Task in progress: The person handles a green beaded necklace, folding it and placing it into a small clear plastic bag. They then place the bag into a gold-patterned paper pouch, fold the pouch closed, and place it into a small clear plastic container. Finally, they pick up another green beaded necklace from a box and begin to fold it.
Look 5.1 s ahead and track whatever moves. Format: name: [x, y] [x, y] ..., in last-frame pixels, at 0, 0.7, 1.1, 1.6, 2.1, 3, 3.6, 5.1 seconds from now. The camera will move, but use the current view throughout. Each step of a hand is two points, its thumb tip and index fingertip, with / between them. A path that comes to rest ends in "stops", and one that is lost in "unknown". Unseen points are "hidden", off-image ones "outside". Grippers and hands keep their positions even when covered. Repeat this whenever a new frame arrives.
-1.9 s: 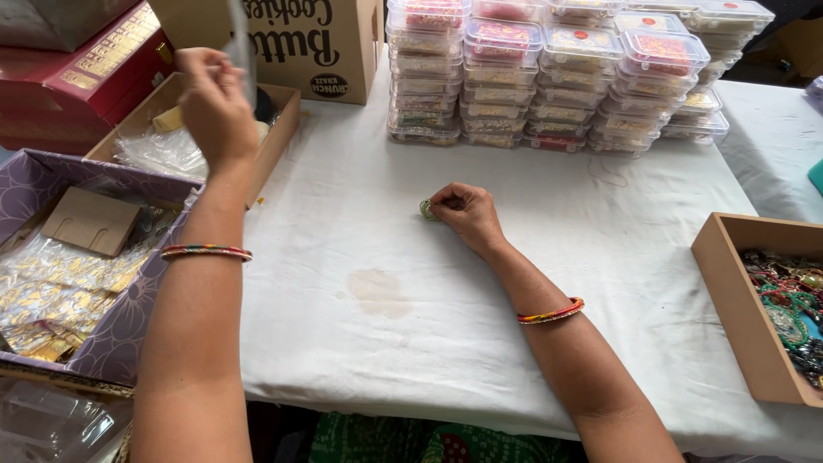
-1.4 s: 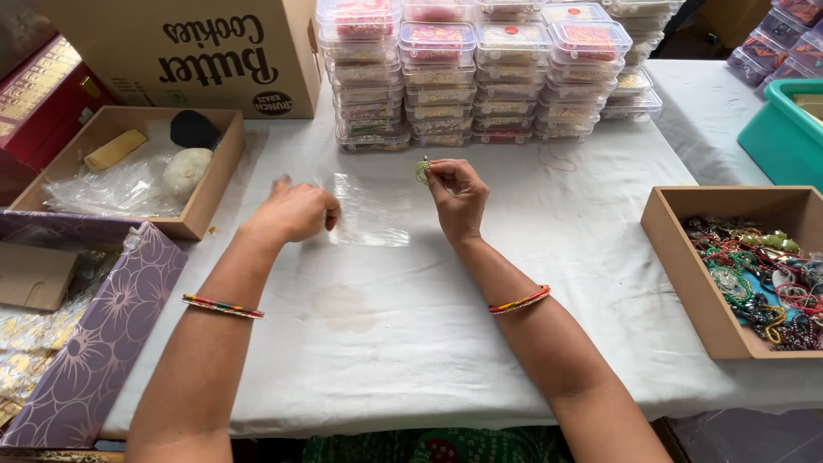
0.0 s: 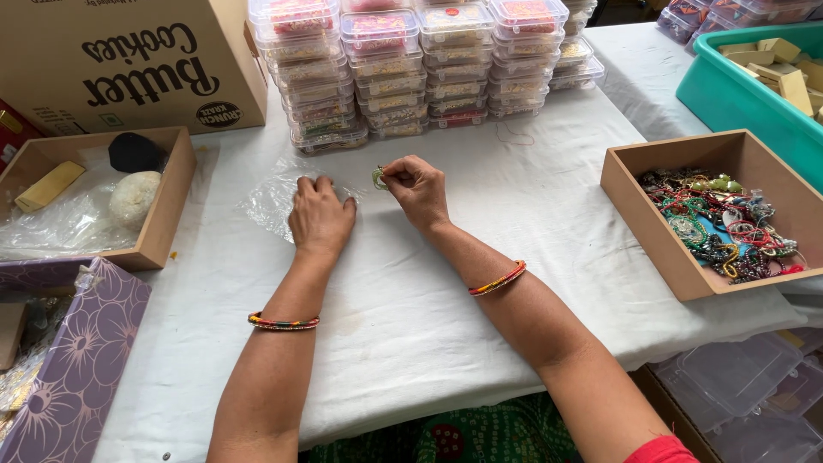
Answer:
green beaded necklace: [379, 177] [385, 179] [351, 196] [348, 201] hidden hidden [350, 194] [319, 220]
small clear plastic bag: [285, 199] [300, 194] [274, 201] [268, 187] [293, 201] [315, 197] [333, 159] [356, 196]
left hand: [350, 202]/[326, 188] [339, 227]/[332, 215] [311, 204]/[309, 198] [306, 208]/[319, 189] [342, 232]/[349, 193] [354, 209]/[337, 188] [334, 192]/[261, 151] [309, 206]/[311, 199]
right hand: [382, 177]/[384, 175] [387, 175]/[389, 171] [357, 194]/[356, 190] [354, 203]/[345, 199] [349, 217]/[347, 216] [360, 199]/[351, 194] [375, 149]/[378, 154] [394, 177]/[398, 175]

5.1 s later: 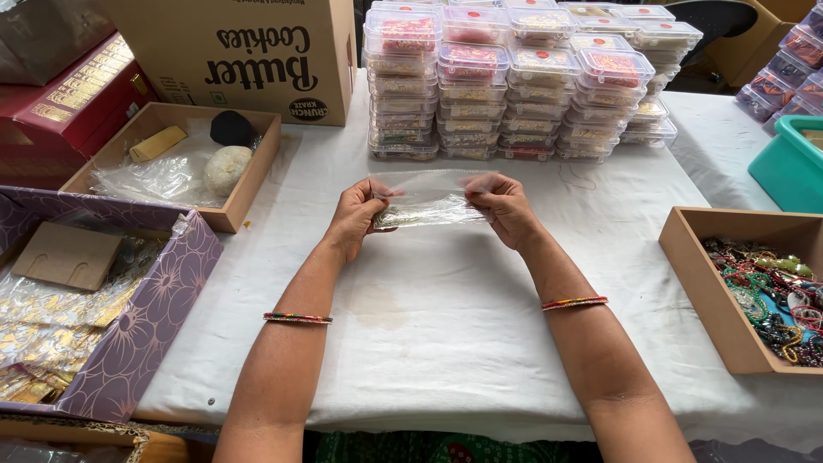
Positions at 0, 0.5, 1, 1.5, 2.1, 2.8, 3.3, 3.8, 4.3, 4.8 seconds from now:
green beaded necklace: [392, 216] [389, 192] [404, 193] [408, 190] [403, 179] [422, 189] [412, 237] [424, 237] [421, 239] [418, 221]
small clear plastic bag: [431, 201] [428, 179] [432, 187] [434, 186] [433, 176] [453, 178] [427, 192] [423, 205] [419, 216] [416, 192]
left hand: [385, 202]/[390, 195] [364, 197]/[383, 179] [391, 192]/[385, 191] [396, 192]/[383, 176] [383, 178]/[382, 191] [414, 199]/[409, 199] [421, 210]/[418, 199] [414, 213]/[414, 212] [409, 214]/[411, 210] [412, 200]/[412, 203]
right hand: [469, 191]/[474, 189] [483, 192]/[473, 177] [470, 189]/[476, 193] [484, 177]/[481, 187] [485, 176]/[463, 177] [457, 188]/[448, 191] [441, 202]/[437, 203] stops

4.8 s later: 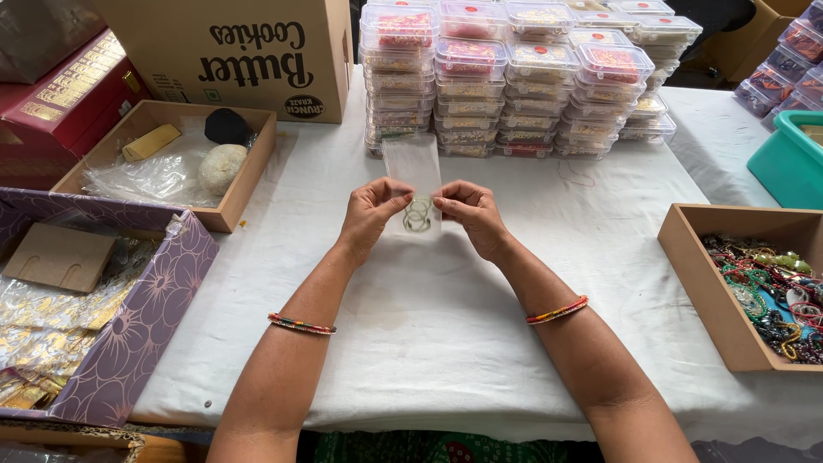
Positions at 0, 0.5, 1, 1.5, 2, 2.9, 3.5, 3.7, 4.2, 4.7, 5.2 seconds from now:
green beaded necklace: [417, 216] [421, 215] [411, 219] [415, 225] [418, 200] [423, 196] [426, 192] [424, 201] hidden hidden hidden
small clear plastic bag: [414, 186] [428, 191] [410, 188] [415, 188] [421, 167] [421, 199] [424, 178] [422, 186] [426, 207] [426, 204] [423, 197]
left hand: [410, 195]/[410, 198] [422, 201]/[418, 202] [405, 197]/[401, 199] [410, 198]/[412, 191] [412, 177]/[414, 174] [401, 186]/[411, 182] [419, 186]/[415, 180] [413, 184]/[414, 182] [413, 193]/[414, 189] [412, 197]/[419, 188] [416, 182]/[408, 160]
right hand: [438, 200]/[434, 198] [433, 205]/[427, 192] [472, 178]/[459, 160] [432, 203]/[433, 200] [436, 183]/[432, 182] [447, 193]/[436, 177] [438, 187]/[435, 185] [441, 183]/[438, 189] [439, 194]/[438, 185] [444, 191]/[440, 186] [439, 189]/[445, 169]

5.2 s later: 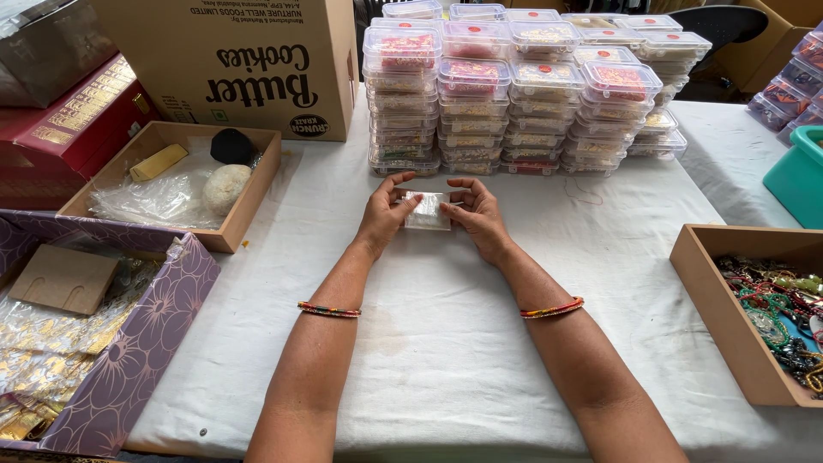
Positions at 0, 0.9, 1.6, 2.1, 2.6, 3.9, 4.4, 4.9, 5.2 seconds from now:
green beaded necklace: hidden [434, 198] [431, 204] [433, 209] stops
small clear plastic bag: [427, 211] [434, 196] [432, 200] [433, 205] [432, 211] stops
gold-patterned pouch: hidden hidden hidden hidden hidden hidden hidden [51, 347] [52, 276]
left hand: [421, 197]/[412, 174] [419, 195]/[411, 191] [418, 194]/[413, 193] [419, 194]/[412, 174] [428, 206]/[425, 203] [424, 206]/[423, 198] [167, 153]/[157, 145] [35, 336]/[28, 329] outside
right hand: [443, 203]/[450, 183] [454, 192]/[455, 179] [448, 201]/[448, 185] [448, 200]/[447, 188] [449, 195]/[445, 197] [436, 210]/[435, 201] stops

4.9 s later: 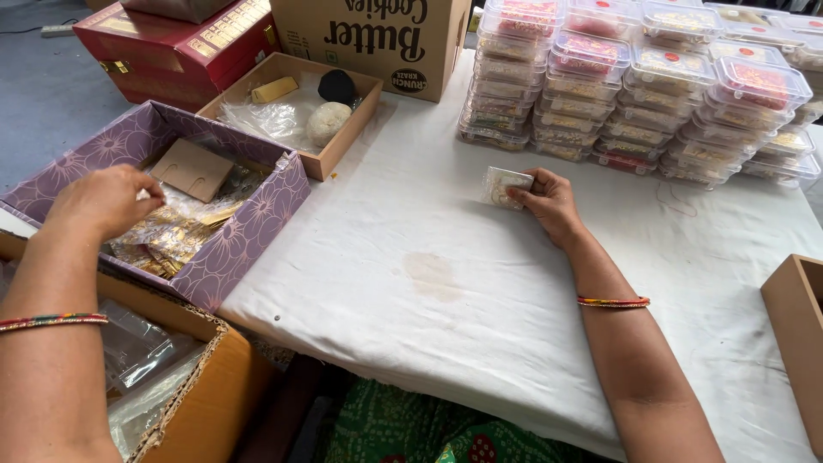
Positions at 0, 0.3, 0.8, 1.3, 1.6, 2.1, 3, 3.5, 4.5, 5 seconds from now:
small clear plastic bag: [505, 188] [508, 187] [535, 172] [535, 177] [543, 170] [508, 196] [499, 193] [488, 201] hidden hidden
gold-patterned pouch: [174, 225] [186, 167] [410, 196] [430, 181] [434, 180] [443, 175] [440, 172] [435, 174] [458, 165] [467, 170]
left hand: [165, 212]/[161, 207] [130, 121]/[129, 129] [433, 151]/[441, 153] [492, 209]/[473, 189] [472, 200]/[469, 199] [490, 190]/[489, 186] [474, 206]/[473, 203] [472, 194]/[476, 185] [485, 188]/[492, 191] [487, 211]/[488, 210]
right hand: [510, 190]/[512, 179] [513, 188]/[514, 177] [538, 174]/[545, 165] [538, 177]/[545, 169] [556, 170]/[556, 163] [512, 187]/[533, 180] [513, 211]/[504, 195] [494, 209]/[493, 207] [495, 213]/[492, 215] [508, 207]/[500, 202]

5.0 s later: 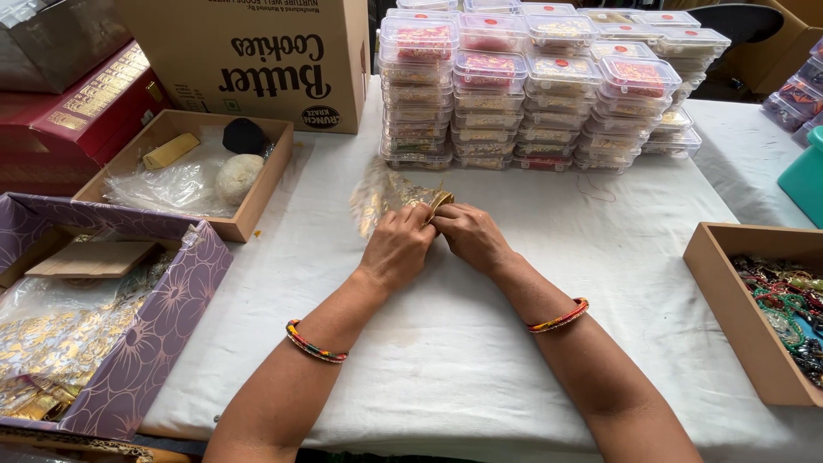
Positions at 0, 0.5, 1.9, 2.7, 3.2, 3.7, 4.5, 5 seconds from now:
gold-patterned pouch: [392, 197] [385, 209] [396, 216] [413, 211] [415, 219] [416, 225] [413, 217] [432, 211]
left hand: [421, 234]/[422, 232] [436, 248]/[436, 244] [450, 248]/[447, 204] [436, 263]/[451, 231] [417, 256]/[416, 248] [375, 216]/[382, 175] [380, 221]/[393, 214] [377, 239]/[384, 189]
right hand: [440, 226]/[432, 223] [429, 238]/[430, 224] [416, 251]/[416, 221] [428, 249]/[424, 229] [425, 252]/[426, 227] [422, 246]/[414, 216] [414, 271]/[413, 235] [466, 192]/[464, 189]

